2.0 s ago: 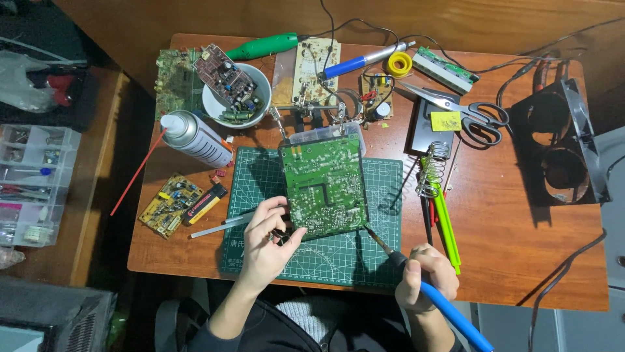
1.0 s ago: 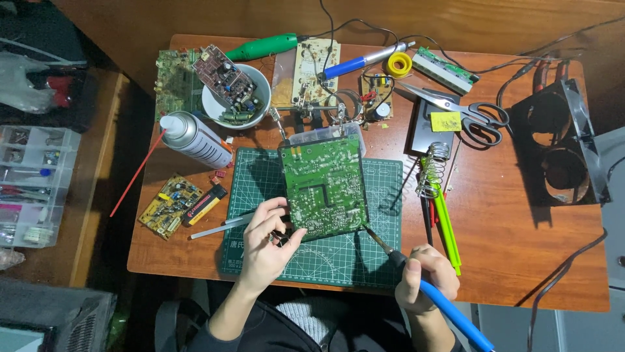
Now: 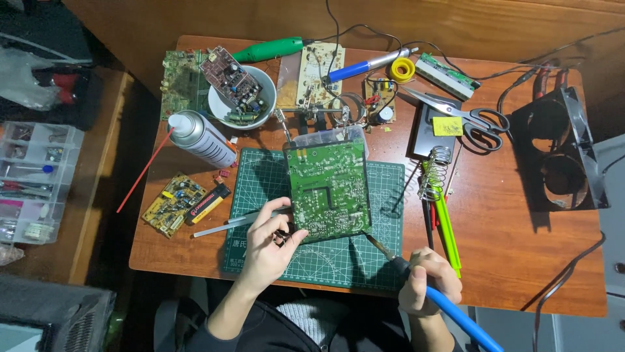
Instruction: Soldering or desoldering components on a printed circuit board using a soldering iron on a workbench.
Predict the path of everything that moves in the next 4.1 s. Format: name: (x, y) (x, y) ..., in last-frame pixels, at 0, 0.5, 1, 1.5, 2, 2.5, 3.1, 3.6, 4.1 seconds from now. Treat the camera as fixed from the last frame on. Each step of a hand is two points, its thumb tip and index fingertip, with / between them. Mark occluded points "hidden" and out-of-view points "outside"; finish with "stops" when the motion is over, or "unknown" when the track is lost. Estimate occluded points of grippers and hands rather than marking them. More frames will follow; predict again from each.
large green circuit board: (329, 191) (325, 201) (326, 200) (325, 200) (325, 201) (329, 202) (321, 194) (314, 199) (309, 196)
blue-handled soldering iron with black collar: (434, 295) (425, 307) (422, 309) (426, 308) (427, 311) (420, 307) (412, 307) (409, 306) (404, 307)
black curved tweezers: (282, 236) (278, 244) (282, 244) (318, 250) (315, 242) (313, 242) (314, 235) (307, 237) (303, 236)
left hand: (304, 232)/(287, 238) (299, 241)/(280, 248) (302, 242)/(285, 247) (343, 254)/(310, 247) (332, 243)/(310, 240) (330, 243)/(306, 237) (322, 240)/(303, 234) (319, 241)/(295, 233) (315, 237)/(292, 234)
right hand: (418, 267)/(414, 271) (408, 278)/(404, 282) (405, 279)/(403, 288) (411, 280)/(407, 286) (416, 285)/(411, 291) (407, 287)/(398, 280) (400, 285)/(392, 281) (397, 280)/(390, 280) (388, 277)/(385, 284)

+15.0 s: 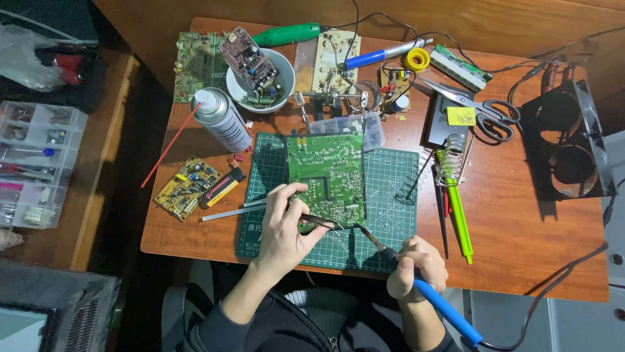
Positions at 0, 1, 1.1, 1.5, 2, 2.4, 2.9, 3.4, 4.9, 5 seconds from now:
blue-handled soldering iron with black collar: (421, 286) (421, 286) (421, 286) (423, 287) (424, 287) (422, 286) (421, 284) (422, 286) (438, 291) (439, 290)
black curved tweezers: (316, 220) (316, 219) (316, 219) (315, 219) (316, 219) (315, 220) (315, 219) (316, 219) (323, 247) (325, 248)
left hand: (333, 222)/(304, 217) (331, 222)/(304, 217) (332, 223)/(303, 218) (331, 223)/(304, 218) (332, 223)/(304, 218) (331, 223)/(304, 218) (331, 223)/(303, 218) (331, 223)/(304, 218) (315, 254)/(306, 247) (316, 254)/(308, 246)
right hand: (406, 258)/(400, 264) (407, 260)/(401, 264) (406, 258)/(400, 265) (409, 257)/(405, 269) (410, 258)/(405, 266) (410, 259)/(405, 267) (406, 257)/(402, 264) (409, 259)/(404, 265) (427, 265)/(418, 268) (428, 265)/(419, 267)

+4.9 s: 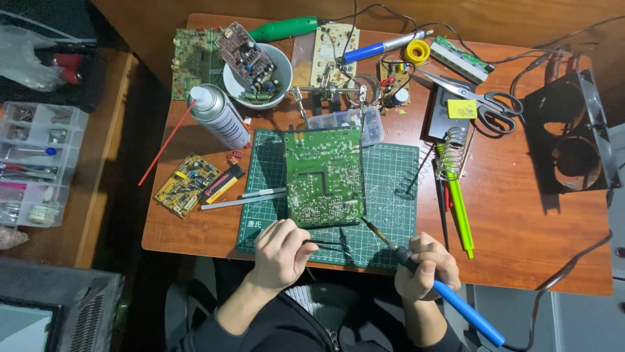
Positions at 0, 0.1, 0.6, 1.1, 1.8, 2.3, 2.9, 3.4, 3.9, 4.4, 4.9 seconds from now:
black curved tweezers: (322, 243) (324, 244) (325, 240) (324, 238) (330, 238) stops
left hand: (314, 251)/(305, 243) (315, 250)/(308, 243) (308, 241)/(317, 232) (314, 241)/(314, 234) (322, 240)/(321, 236) stops

